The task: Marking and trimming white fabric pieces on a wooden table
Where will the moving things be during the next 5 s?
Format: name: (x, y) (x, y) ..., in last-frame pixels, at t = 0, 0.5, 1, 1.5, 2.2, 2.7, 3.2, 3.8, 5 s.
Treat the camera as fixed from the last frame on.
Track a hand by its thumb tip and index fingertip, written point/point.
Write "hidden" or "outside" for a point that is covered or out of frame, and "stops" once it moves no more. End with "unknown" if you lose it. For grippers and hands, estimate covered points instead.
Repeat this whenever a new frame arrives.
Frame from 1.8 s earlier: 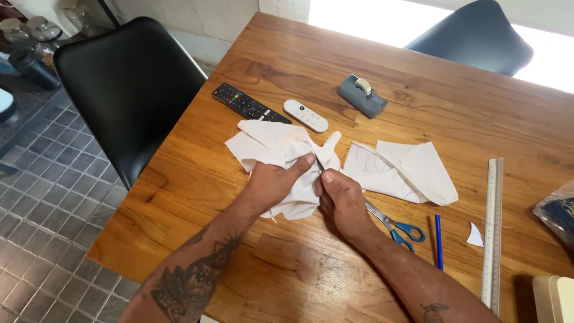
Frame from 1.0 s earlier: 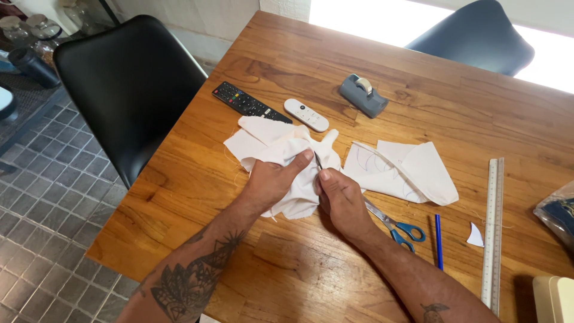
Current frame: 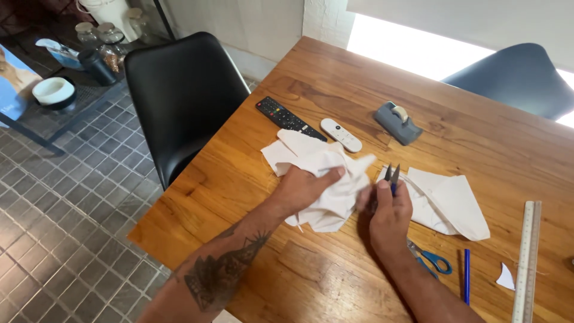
plain white fabric piece: (319, 166) (323, 172) (330, 174) (328, 174) (329, 181) (325, 181) (326, 183) (327, 187) (327, 168)
small dark blue thread snips: (392, 182) (380, 192) (379, 197) (378, 194) (382, 194) (349, 192) (356, 190) (352, 190) (363, 189)
left hand: (346, 175)/(338, 156) (349, 185)/(346, 170) (342, 185)/(339, 157) (314, 184)/(328, 150) (345, 170)/(330, 143) (339, 159)/(325, 138) (349, 170)/(335, 147) (359, 173)/(335, 151) (359, 181)/(335, 150)
right hand: (383, 179)/(376, 186) (364, 183)/(364, 186) (365, 183)/(364, 185) (367, 184)/(365, 188) (374, 188)/(378, 184) (356, 196)/(336, 210) (364, 191)/(342, 207) (362, 189)/(341, 208) (372, 187)/(350, 204)

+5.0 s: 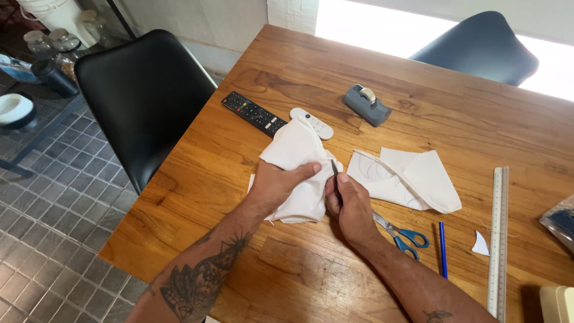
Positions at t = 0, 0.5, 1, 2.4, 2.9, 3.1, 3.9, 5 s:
plain white fabric piece: (298, 160) (297, 159) (297, 161) (303, 170) (305, 172) (304, 174) (302, 170) (304, 180)
small dark blue thread snips: (336, 177) (327, 179) (328, 178) (350, 179) (355, 177) (347, 184) (343, 179) hidden
left hand: (330, 169)/(305, 140) (319, 167)/(298, 143) (322, 168)/(300, 146) (324, 177)/(309, 147) (338, 181)/(311, 164) (318, 192)/(310, 161) (326, 175)/(303, 151) (327, 162)/(304, 155)
right hand: (345, 173)/(325, 193) (335, 175)/(318, 197) (338, 175)/(320, 195) (333, 173)/(333, 172) (338, 174)/(336, 176) (333, 177)/(333, 176) (329, 176)/(328, 180) (347, 185)/(325, 197)

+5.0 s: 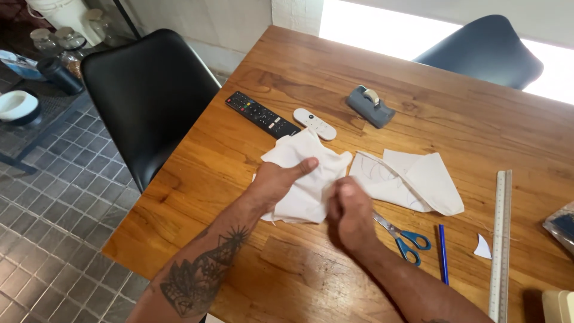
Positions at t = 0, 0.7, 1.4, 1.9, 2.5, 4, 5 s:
plain white fabric piece: (307, 179) (305, 184) (303, 183) (303, 184) (303, 184) (303, 166) (304, 166)
left hand: (330, 162)/(307, 154) (332, 172)/(308, 164) (328, 170)/(306, 155) (325, 170)/(308, 154) (325, 174)/(305, 155) (340, 167)/(314, 152) (344, 170)/(318, 158)
right hand: (350, 184)/(328, 196) (340, 179)/(323, 198) (337, 179)/(321, 200) (339, 178)/(323, 199) (339, 178)/(323, 199) (338, 176)/(326, 196) (343, 173)/(330, 195)

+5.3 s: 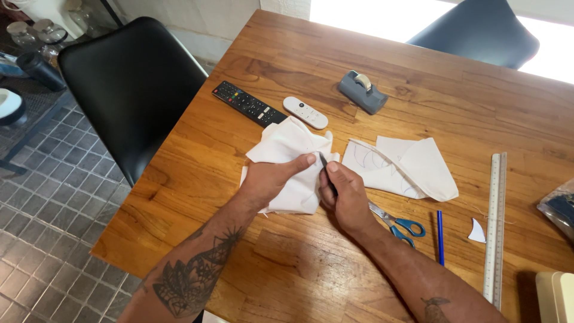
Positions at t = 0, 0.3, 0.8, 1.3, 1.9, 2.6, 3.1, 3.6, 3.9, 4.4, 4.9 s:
plain white fabric piece: (292, 156) (293, 157) (295, 156) (293, 156) (292, 157) (292, 157) (293, 160) (291, 160) (291, 160) (288, 157) (297, 167)
small dark blue thread snips: (326, 170) (326, 169) (328, 169) (324, 172) (325, 171) (325, 171) (326, 172) (327, 171) (325, 167) (323, 165) (349, 163)
left hand: (334, 159)/(303, 145) (324, 162)/(294, 145) (327, 164)/(298, 145) (319, 168)/(292, 154) (312, 170)/(290, 156) (323, 163)/(300, 150) (319, 177)/(301, 160) (319, 164)/(306, 145) (318, 163)/(303, 149) (310, 155)/(299, 155) (329, 178)/(319, 158)
right hand: (333, 163)/(320, 185) (334, 164)/(319, 185) (337, 163)/(320, 184) (332, 167)/(316, 187) (332, 165)/(317, 187) (333, 166)/(318, 187) (335, 165)/(319, 187) (336, 164)/(321, 187) (332, 168)/(320, 190) (327, 169)/(330, 195) (333, 161)/(334, 163)

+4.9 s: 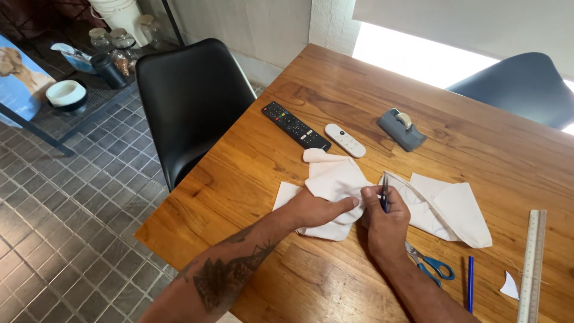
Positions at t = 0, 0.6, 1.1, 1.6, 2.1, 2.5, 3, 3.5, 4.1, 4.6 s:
plain white fabric piece: (334, 188) (333, 185) (333, 184) (338, 200) (334, 195) stops
small dark blue thread snips: (385, 193) (379, 196) (380, 200) (384, 196) (371, 200) (362, 197) stops
left hand: (366, 203)/(355, 183) (356, 193)/(347, 176) (354, 190)/(348, 190) (349, 184)/(355, 184) (346, 174)/(344, 182) (360, 180)/(335, 182) (355, 185)/(331, 178) (355, 187)/(334, 181) (354, 185)/(334, 179) (351, 191)/(332, 183)
right hand: (369, 188)/(369, 191) (363, 190)/(361, 192) (368, 192)/(368, 201) (374, 187)/(374, 198) (370, 204)/(367, 194) (368, 199)/(350, 211) stops

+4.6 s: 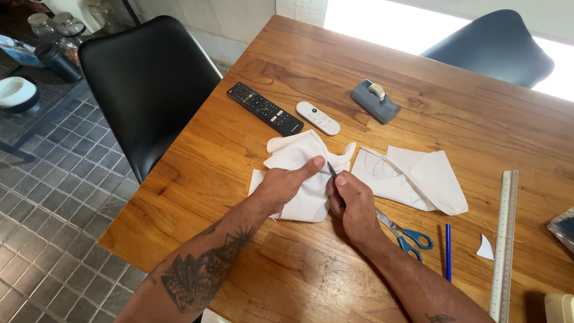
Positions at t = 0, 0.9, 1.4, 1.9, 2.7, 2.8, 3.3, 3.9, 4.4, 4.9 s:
plain white fabric piece: (307, 182) (300, 163) (298, 162) (303, 167) (317, 148) (318, 149) (316, 174) (316, 181) (313, 190) (319, 177)
small dark blue thread snips: (334, 175) (335, 173) (338, 180) (358, 170) (349, 173) (353, 172) (358, 178) (363, 174) (365, 177) (375, 175)
left hand: (324, 171)/(306, 164) (328, 166)/(312, 153) (323, 159)/(312, 159) (323, 174)/(320, 155) (317, 184)/(294, 128) (320, 185)/(305, 129) (321, 184)/(322, 182) (320, 182)/(328, 161) (331, 181)/(329, 158) (332, 189)/(331, 174)
right hand: (340, 177)/(327, 194) (341, 176)/(329, 193) (343, 175)/(333, 200) (340, 168)/(340, 169) (330, 174)/(336, 179) (335, 172)/(340, 154) (340, 172)/(343, 179) (343, 167)/(348, 172) (349, 168)/(351, 174) (363, 165)/(362, 172)

